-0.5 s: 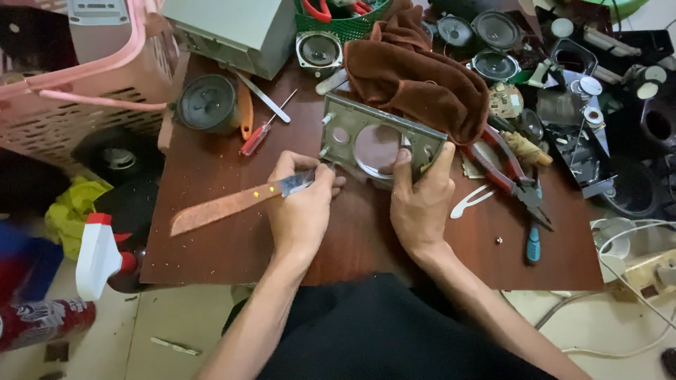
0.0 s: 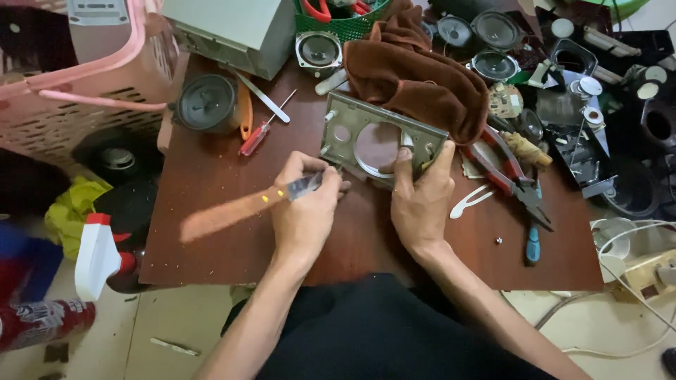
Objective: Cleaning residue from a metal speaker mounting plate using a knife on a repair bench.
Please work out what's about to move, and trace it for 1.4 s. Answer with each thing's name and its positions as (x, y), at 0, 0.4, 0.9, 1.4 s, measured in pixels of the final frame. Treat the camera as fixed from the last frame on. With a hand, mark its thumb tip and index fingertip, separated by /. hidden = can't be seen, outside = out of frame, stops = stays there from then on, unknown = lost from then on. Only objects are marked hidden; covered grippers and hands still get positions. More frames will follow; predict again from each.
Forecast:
knife with wooden handle: (258, 203) (251, 194) (244, 191) (201, 178)
grey speaker mounting plate: (381, 141) (382, 142) (380, 143) (349, 142)
left hand: (331, 170)/(331, 170) (314, 162)/(314, 161) (323, 162)/(320, 162) (301, 150)/(293, 149)
right hand: (407, 148)/(423, 150) (409, 149)/(422, 152) (405, 148)/(416, 151) (397, 139)/(410, 151)

